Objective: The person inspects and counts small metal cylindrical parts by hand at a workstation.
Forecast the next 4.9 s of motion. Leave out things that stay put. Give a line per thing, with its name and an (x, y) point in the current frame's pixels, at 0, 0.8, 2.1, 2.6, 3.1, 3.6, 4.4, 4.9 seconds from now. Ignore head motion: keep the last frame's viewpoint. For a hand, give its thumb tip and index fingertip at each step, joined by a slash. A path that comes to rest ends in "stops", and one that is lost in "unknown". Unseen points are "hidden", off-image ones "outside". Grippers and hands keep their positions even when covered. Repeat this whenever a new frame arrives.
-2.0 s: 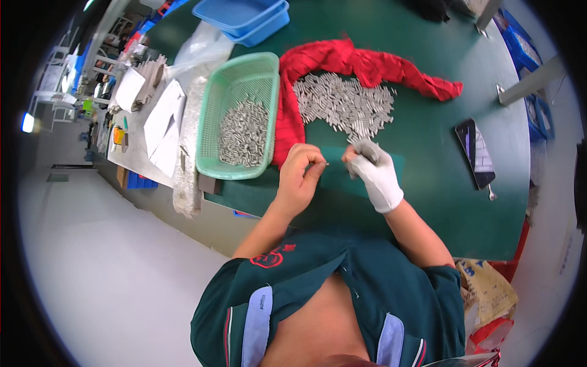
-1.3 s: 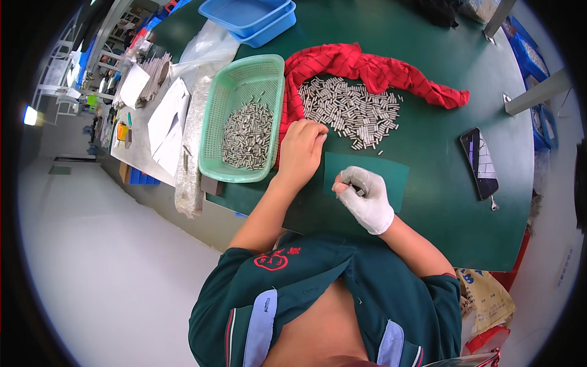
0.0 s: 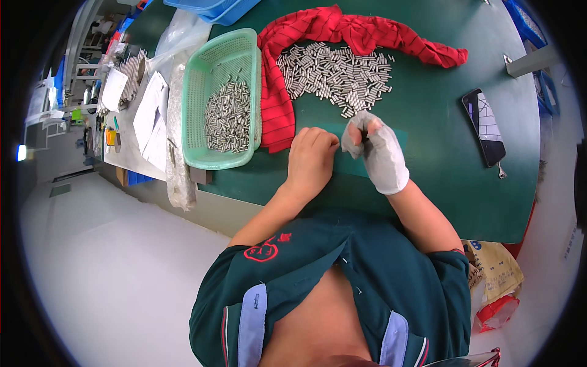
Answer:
small metal cylinder: hidden (337, 149) hidden (321, 142) (318, 147) hidden hidden hidden
thin metal hand tool: (363, 135) (345, 143) (344, 145) (357, 139) (347, 146) (344, 148) (349, 146) (350, 146)
left hand: (333, 146)/(332, 142) (332, 151)/(331, 147) (332, 153)/(332, 151) (318, 144)/(315, 141) (314, 146)/(310, 144) (251, 124)/(248, 122) (318, 104)/(317, 98) (321, 107)/(318, 103)
right hand: (371, 117)/(357, 139) (392, 97)/(373, 132) (375, 115)/(365, 140) (366, 121)/(355, 143) (321, 149)/(320, 150) (346, 128)/(343, 131) (356, 121)/(355, 132) (356, 124)/(355, 132)

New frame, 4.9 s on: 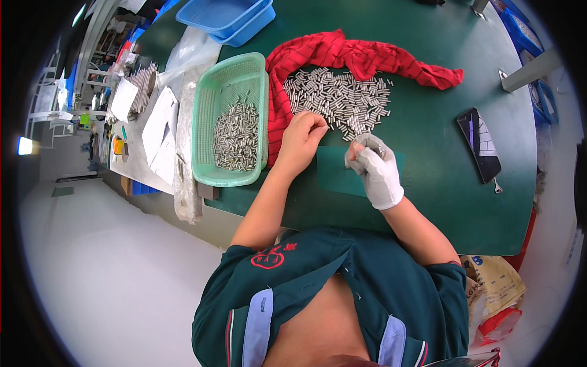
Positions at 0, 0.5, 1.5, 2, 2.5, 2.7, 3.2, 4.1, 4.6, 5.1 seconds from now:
small metal cylinder: (327, 128) (329, 145) (337, 169) (337, 168) (337, 168) (337, 168) (338, 170) (327, 163) stops
left hand: (324, 129)/(321, 126) (324, 145)/(325, 142) (331, 171)/(331, 168) (331, 171)/(331, 169) (331, 171)/(330, 169) (330, 171)/(331, 169) (331, 173)/(331, 170) (322, 164)/(318, 162) (320, 162)/(316, 161) (318, 166)/(314, 163)
right hand: (356, 146)/(355, 153) (350, 148)/(347, 155) (390, 125)/(371, 155) (388, 123)/(370, 154) (386, 122)/(369, 154) (382, 124)/(367, 153) (374, 132)/(366, 155) (362, 143)/(355, 160) (326, 165)/(325, 165) (330, 167)/(328, 167)

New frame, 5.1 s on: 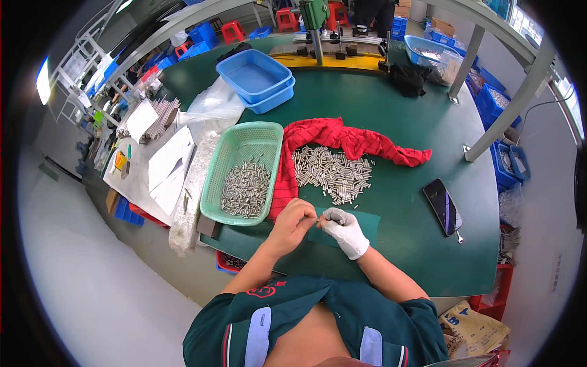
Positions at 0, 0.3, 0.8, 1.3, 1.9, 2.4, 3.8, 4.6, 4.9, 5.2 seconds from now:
small metal cylinder: hidden hidden hidden (319, 197) (319, 213) (323, 227) (324, 228) (322, 226) stops
thin metal hand tool: (339, 221) (336, 221) (331, 221) (332, 220) (332, 221) (338, 217) (332, 220) (331, 222) stops
left hand: (312, 219)/(309, 216) (251, 185)/(250, 182) (320, 197)/(322, 191) (316, 199)/(317, 196) (316, 212)/(317, 210) (322, 229)/(324, 221) (317, 232)/(318, 227) (318, 232)/(319, 229) (318, 230)/(319, 228) (313, 225)/(312, 222)
right hand: (321, 221)/(319, 222) (326, 213)/(325, 215) (344, 202)/(340, 209) (343, 203)/(340, 210) (350, 201)/(340, 209) (362, 194)/(350, 203) (359, 193)/(351, 212) (351, 200)/(347, 218) (347, 201)/(341, 220) (347, 201)/(341, 218)

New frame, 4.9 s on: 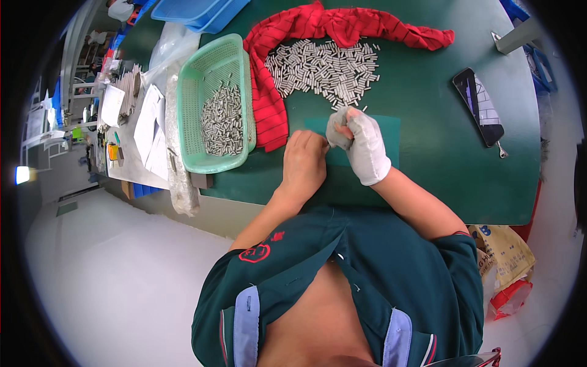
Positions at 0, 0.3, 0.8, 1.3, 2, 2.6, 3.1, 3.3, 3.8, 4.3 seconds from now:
small metal cylinder: (324, 141) (323, 140) (306, 145) (306, 145) hidden hidden hidden hidden hidden hidden
small metal cylinder: hidden hidden hidden hidden hidden hidden (313, 111) (312, 115) (316, 132) (326, 143)
left hand: (322, 148)/(322, 146) (314, 143)/(311, 141) (302, 146)/(297, 144) (295, 144)/(291, 142) (324, 102)/(324, 97) (317, 108)/(316, 102) (309, 112)/(310, 107) (308, 117)/(309, 112) (311, 132)/(311, 129) (324, 146)/(323, 138)
right hand: (349, 110)/(347, 135) (348, 109)/(346, 132) (310, 148)/(309, 149) (314, 147)/(314, 150) (352, 113)/(351, 123) (345, 118)/(346, 129) (341, 123)/(339, 129) (335, 129)/(333, 133) (366, 109)/(346, 124) (379, 96)/(351, 119)

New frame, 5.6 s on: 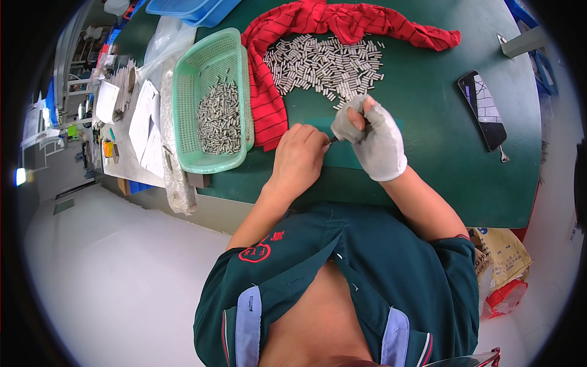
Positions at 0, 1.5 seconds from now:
small metal cylinder: (328, 142) (309, 139)
left hand: (323, 146)/(322, 142) (305, 142)/(300, 140)
right hand: (365, 98)/(362, 123) (319, 139)/(318, 141)

